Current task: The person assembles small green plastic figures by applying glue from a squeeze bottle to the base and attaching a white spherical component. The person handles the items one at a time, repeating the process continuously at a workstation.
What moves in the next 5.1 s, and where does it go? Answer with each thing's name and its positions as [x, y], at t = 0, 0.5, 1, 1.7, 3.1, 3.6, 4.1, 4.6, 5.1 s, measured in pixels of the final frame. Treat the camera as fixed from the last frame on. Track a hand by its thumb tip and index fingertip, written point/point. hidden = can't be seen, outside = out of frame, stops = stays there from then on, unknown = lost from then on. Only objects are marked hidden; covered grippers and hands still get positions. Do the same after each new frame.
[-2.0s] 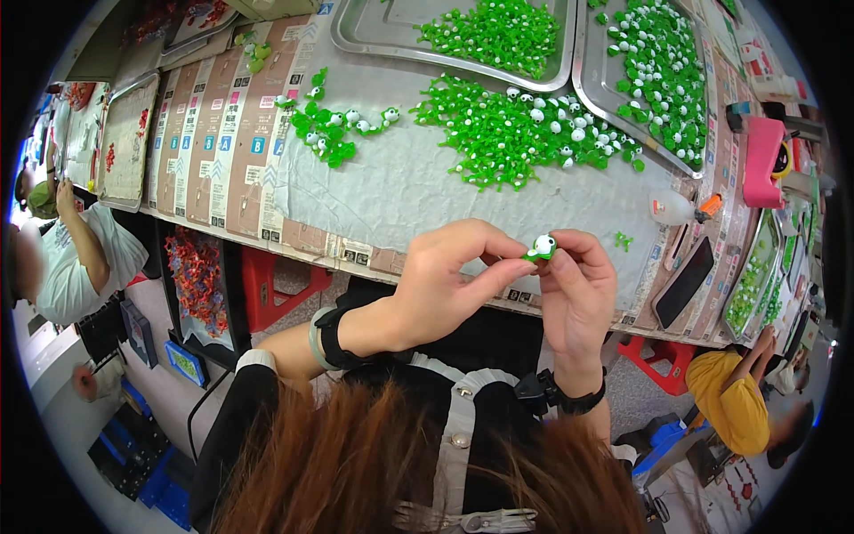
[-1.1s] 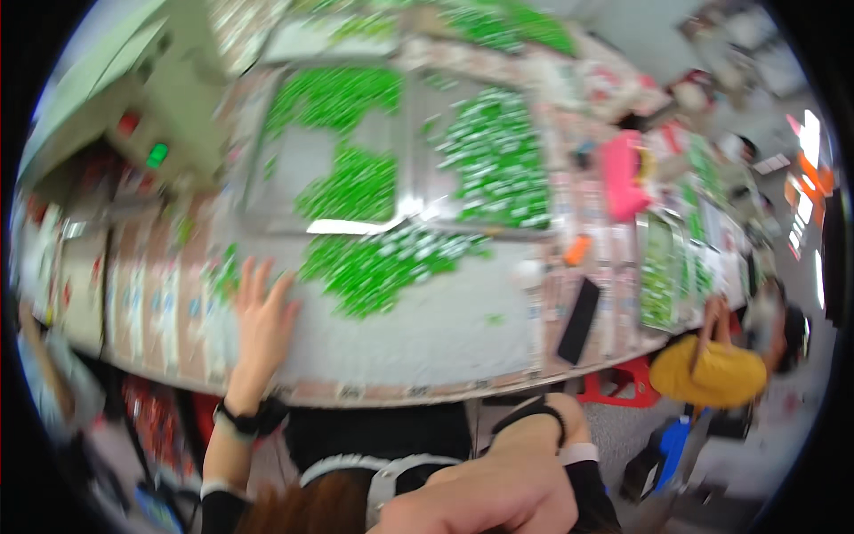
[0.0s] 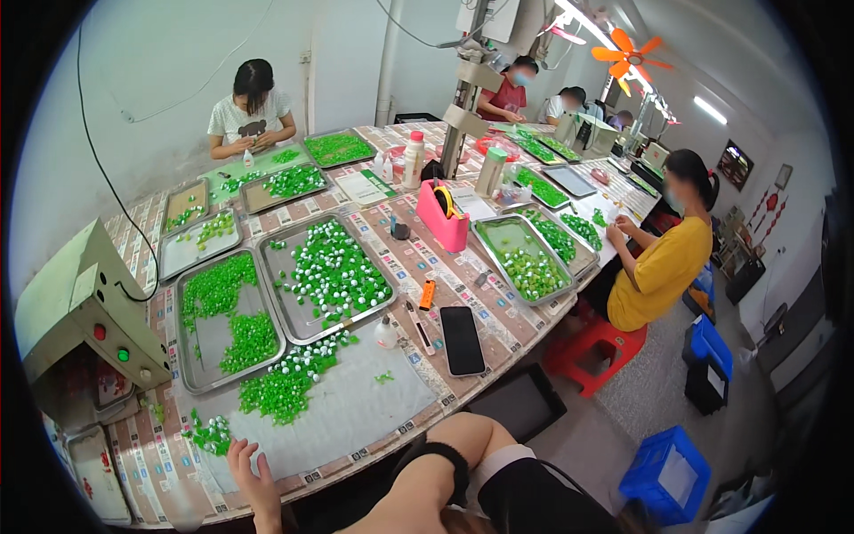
left hand: [260, 460]/[255, 451] [275, 463]/[270, 454] [281, 462]/[277, 454] stops

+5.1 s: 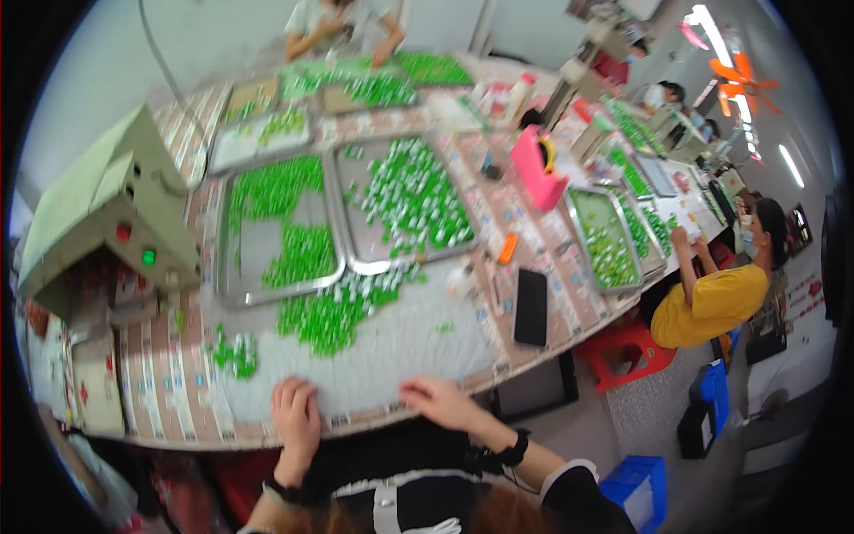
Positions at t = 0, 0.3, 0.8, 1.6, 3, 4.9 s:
translucent glue squeeze bottle: [460, 282] [460, 282] [466, 278] [375, 363] [373, 378] [416, 353]
left hand: [309, 399]/[309, 392] [308, 399]/[309, 393] [308, 363]/[304, 356] [311, 376]/[319, 369] [322, 385]/[331, 379] [316, 387]/[321, 381]
right hand: [407, 397]/[404, 389] [461, 353]/[482, 338] [462, 285]/[469, 269] [377, 373]/[376, 347] [381, 394]/[402, 361] [409, 363]/[423, 342]

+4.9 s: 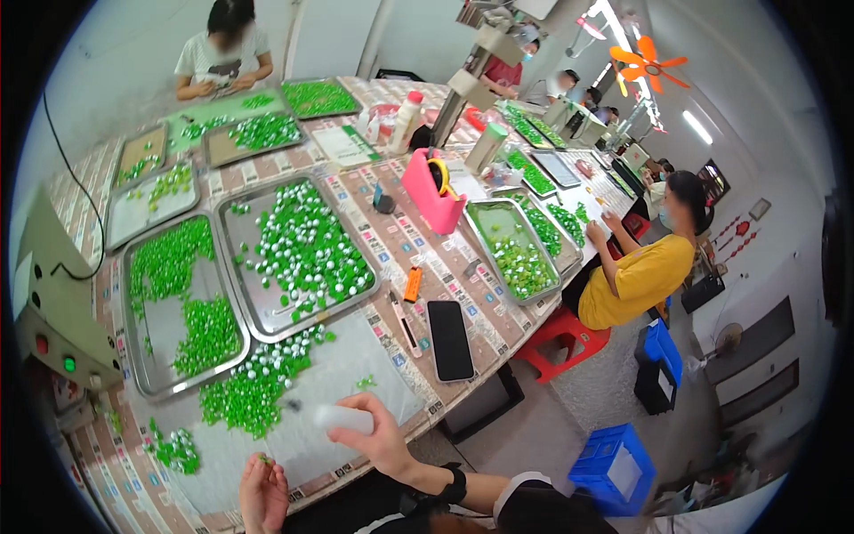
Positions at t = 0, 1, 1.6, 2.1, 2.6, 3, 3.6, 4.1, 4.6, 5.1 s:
translucent glue squeeze bottle: [340, 419] [409, 335] [357, 334] stops
small green plastic figure body: [267, 461] [259, 448] [253, 462] [258, 446] [244, 462] [233, 475] [285, 454] [293, 458] [303, 463] [309, 461]
round white and green figure head: hidden hidden hidden [293, 379] outside [244, 471] [300, 449] [298, 454] [310, 459] [310, 457]
left hand: [260, 466]/[262, 459] [250, 452]/[253, 447] [246, 468]/[250, 462] [253, 455]/[256, 446] [184, 517]/[180, 505] [232, 487]/[232, 475] [279, 463]/[282, 452] [289, 468]/[289, 459] [301, 471]/[296, 462] [304, 469]/[301, 456]
right hand: [337, 430]/[345, 405] [407, 340]/[407, 322] [443, 317]/[471, 289] [296, 382]/[289, 373] outside [249, 476]/[234, 466] [307, 450]/[294, 439] [305, 456]/[299, 446] [317, 460]/[311, 455] [318, 459]/[312, 454]

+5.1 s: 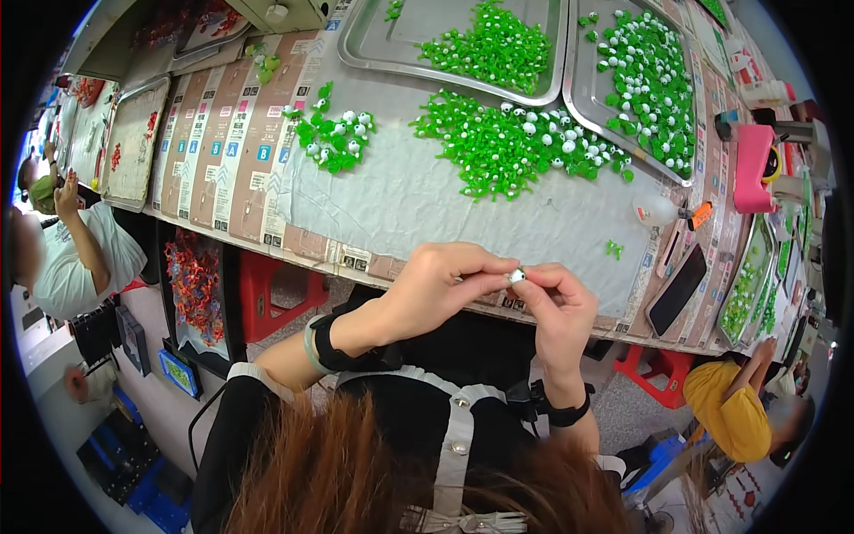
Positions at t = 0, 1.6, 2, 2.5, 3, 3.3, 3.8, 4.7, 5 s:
small green plastic figure body: [511, 278] [477, 250] [474, 249] [481, 250] [500, 260] [505, 257] [479, 246] [502, 260] [513, 267]
round white and green figure head: [518, 276] [482, 250] [479, 248] [486, 249] [505, 256] [510, 254] [484, 246] [510, 259] [525, 266]
left hand: [497, 282]/[508, 266] [470, 253]/[477, 244] [472, 251]/[477, 242] [481, 254]/[487, 244] [497, 267]/[505, 252] [494, 265]/[503, 253] [476, 252]/[483, 243] [495, 269]/[504, 252] [501, 277]/[509, 260]
right hand: [522, 285]/[523, 275] [495, 250]/[488, 254] [490, 249]/[482, 249] [501, 249]/[492, 249] [516, 258]/[511, 259] [513, 260]/[507, 260] [495, 248]/[487, 246] [518, 260]/[514, 255] [534, 271]/[533, 259]

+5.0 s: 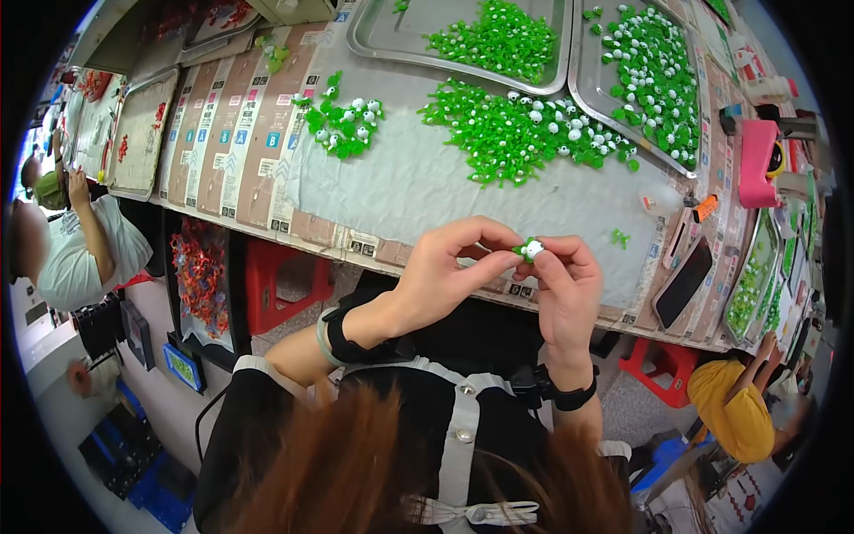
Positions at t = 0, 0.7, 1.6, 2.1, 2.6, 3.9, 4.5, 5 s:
translucent glue squeeze bottle: [663, 200] [663, 200] [663, 200] [663, 200] [604, 248] [591, 291] [576, 282] [667, 198]
small green plastic figure body: [520, 250] [526, 244] [460, 189] hidden hidden hidden hidden hidden
round white and green figure head: [532, 248] [534, 242] [465, 185] hidden hidden hidden hidden hidden
small green plastic figure body: hidden hidden hidden [476, 175] [495, 212] [492, 219] [491, 221] [481, 211]
left hand: [508, 259]/[516, 242] [508, 259]/[514, 242] [454, 201]/[451, 199] [473, 183]/[468, 171] [476, 208]/[495, 205] [472, 217]/[484, 205] [471, 217]/[486, 207] [462, 206]/[477, 201]
right hand: [541, 254]/[540, 242] [543, 254]/[546, 231] [557, 237]/[557, 225] [654, 207]/[682, 204] [590, 266]/[616, 229] [563, 307]/[616, 278] [555, 302]/[606, 274] [661, 201]/[688, 201]

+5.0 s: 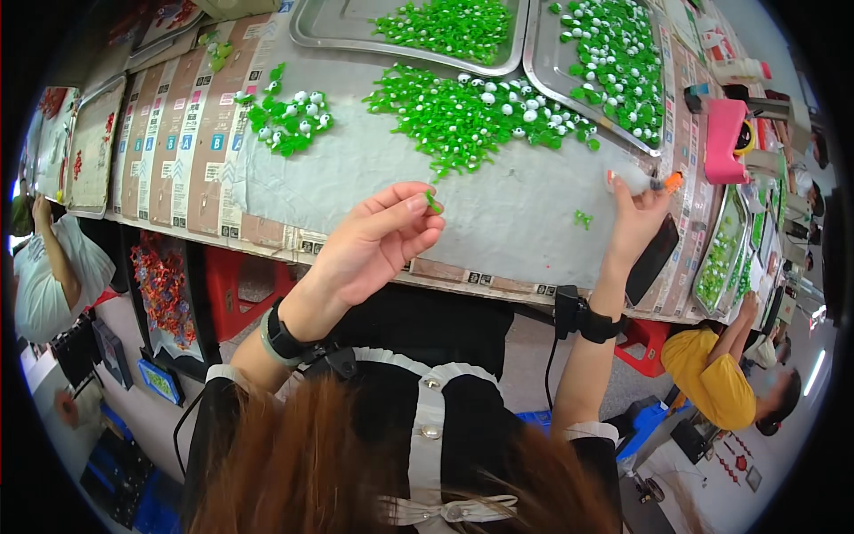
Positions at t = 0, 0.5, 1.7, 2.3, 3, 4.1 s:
small green plastic figure body: [434, 203] [448, 207] [471, 250] [476, 274] [475, 249] [473, 237]
round white and green figure head: hidden [554, 148] [478, 247] [483, 269] [480, 242] [474, 230]
left hand: [413, 199]/[429, 193] [429, 207]/[438, 202] [454, 256]/[458, 242] [459, 275]/[465, 262] [469, 247]/[473, 245] unknown
right hand: [624, 181]/[653, 180] [555, 153]/[559, 145] [486, 257]/[488, 247] [488, 277]/[495, 269] [494, 238]/[493, 242] [487, 219]/[489, 235]

